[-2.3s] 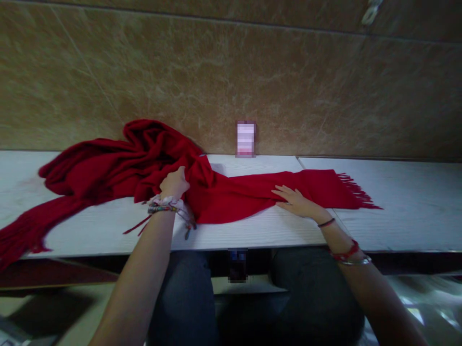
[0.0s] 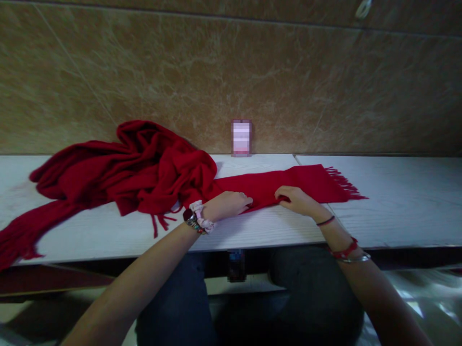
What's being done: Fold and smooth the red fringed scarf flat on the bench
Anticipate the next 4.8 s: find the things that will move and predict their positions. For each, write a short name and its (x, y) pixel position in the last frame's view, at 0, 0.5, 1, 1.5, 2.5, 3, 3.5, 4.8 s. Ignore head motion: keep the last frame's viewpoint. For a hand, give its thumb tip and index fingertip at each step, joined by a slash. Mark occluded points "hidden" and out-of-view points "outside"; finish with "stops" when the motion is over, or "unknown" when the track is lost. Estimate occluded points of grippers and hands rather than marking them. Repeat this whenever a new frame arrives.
red fringed scarf: (242, 185) (252, 184) (244, 188) stops
left hand: (246, 205)/(247, 206) (244, 197)/(246, 198) (246, 214)/(253, 211) (232, 206)/(237, 206) (235, 207)/(241, 203) (236, 206)/(242, 204) (236, 208)/(241, 204) (232, 203)/(240, 201)
right hand: (281, 199)/(275, 201) (284, 196)/(276, 196) (289, 203)/(273, 196) (279, 204)/(264, 199) (267, 197)/(257, 192) (264, 196)/(256, 191) (263, 194)/(255, 191) (268, 200)/(259, 198)

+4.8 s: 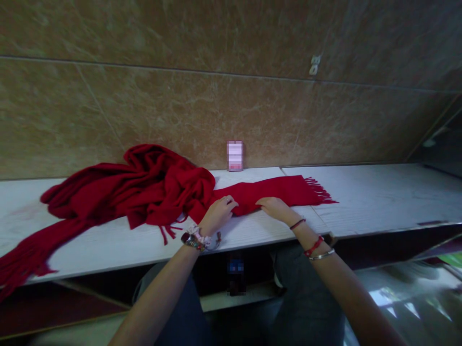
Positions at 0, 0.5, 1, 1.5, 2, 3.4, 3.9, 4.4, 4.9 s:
left hand: (232, 210)/(238, 208) (234, 214)/(238, 213) (234, 211)/(237, 213) (239, 218)/(245, 217) (236, 204)/(237, 204) (240, 212)/(238, 196) unknown
right hand: (262, 206)/(254, 205) (260, 208)/(255, 206) (258, 206)/(256, 208) (260, 216)/(254, 216) (248, 203)/(244, 196) (262, 196)/(263, 188) (248, 205)/(245, 196) (253, 203)/(249, 193) (259, 199)/(257, 189)

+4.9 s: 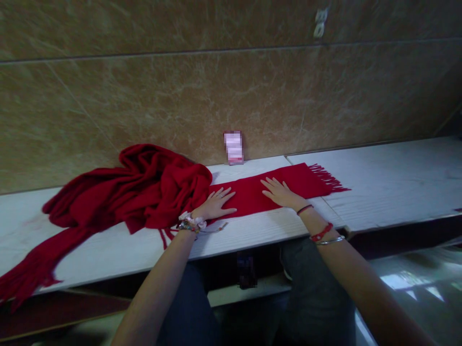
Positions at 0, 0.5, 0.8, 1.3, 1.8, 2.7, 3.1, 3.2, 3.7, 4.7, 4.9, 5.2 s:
red fringed scarf: (243, 195) (243, 195) (242, 195) (243, 195) (236, 200) (240, 196) (241, 195) (244, 194) (264, 188) stops
right hand: (263, 193)/(260, 182) (261, 203)/(260, 190) (254, 208)/(250, 194) (272, 196)/(272, 185) (237, 192)/(237, 183) (261, 182)/(260, 173) (279, 182)/(276, 175) (275, 183)/(271, 175) (292, 181)/(289, 174) (287, 184)/(286, 176) (299, 180)/(302, 173) (282, 184)/(281, 175)

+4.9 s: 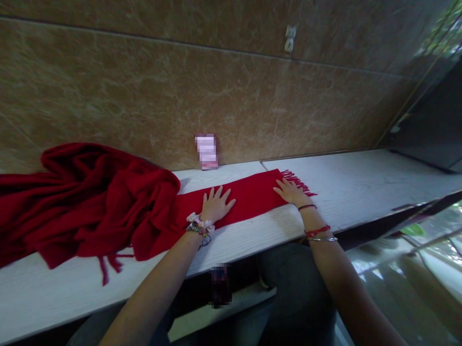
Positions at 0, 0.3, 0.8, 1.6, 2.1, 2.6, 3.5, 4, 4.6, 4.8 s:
red fringed scarf: (238, 195) (241, 194) (241, 194) (238, 195) (232, 196) (220, 204) (215, 200) stops
left hand: (234, 201)/(229, 191) (243, 203)/(237, 191) (243, 204)/(237, 193) (241, 202)/(231, 191) (236, 202)/(227, 192) (215, 225)/(217, 209) (210, 222)/(216, 218) (210, 221)/(214, 219) (215, 225)/(219, 221) (218, 224)/(221, 224)
right hand: (273, 188)/(276, 180) (257, 192)/(256, 182) (272, 184)/(276, 177) (267, 174)/(268, 167) (242, 199)/(238, 190) (235, 217)/(229, 203) (252, 218)/(235, 211) (262, 206)/(257, 208) (266, 205)/(261, 207) (267, 202)/(263, 205)

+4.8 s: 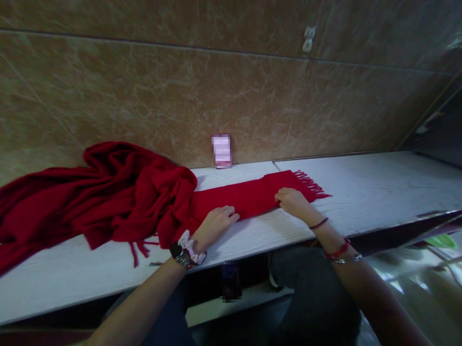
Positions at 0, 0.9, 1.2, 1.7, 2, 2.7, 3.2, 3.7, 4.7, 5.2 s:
left hand: (232, 219)/(235, 219) (233, 221)/(243, 219) (230, 220)/(247, 214) (244, 225)/(249, 219) (242, 218)/(242, 218) (237, 218)/(231, 205) (238, 219)/(235, 205) (240, 221)/(244, 209) (230, 217)/(230, 203) (231, 215)/(229, 203)
right hand: (280, 200)/(276, 203) (271, 210)/(264, 210) (269, 204)/(266, 206) (270, 212)/(259, 211) (270, 211)/(257, 206) (261, 202)/(255, 198) (252, 206)/(246, 202) (241, 202)/(237, 194) (244, 200)/(238, 198) (242, 197)/(239, 188)

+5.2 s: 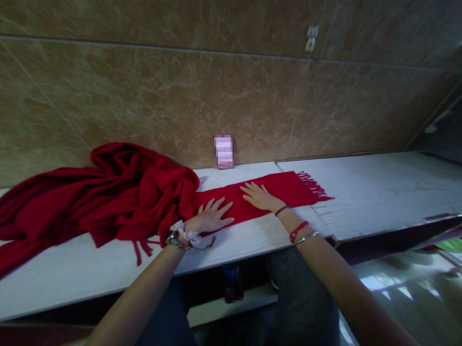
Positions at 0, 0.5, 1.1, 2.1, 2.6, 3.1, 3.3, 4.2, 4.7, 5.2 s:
red fringed scarf: (234, 198) (239, 201) (239, 200) (239, 200) (239, 199) (245, 199) (242, 196) (232, 198) stops
left hand: (233, 215)/(231, 203) (235, 199)/(234, 190) (235, 198)/(230, 189) unknown
right hand: (244, 197)/(241, 188) (246, 197)/(242, 188) (242, 192)/(239, 184) (261, 187)/(262, 179) (266, 189)/(266, 180) (259, 207)/(255, 194) (255, 212)/(251, 200) unknown

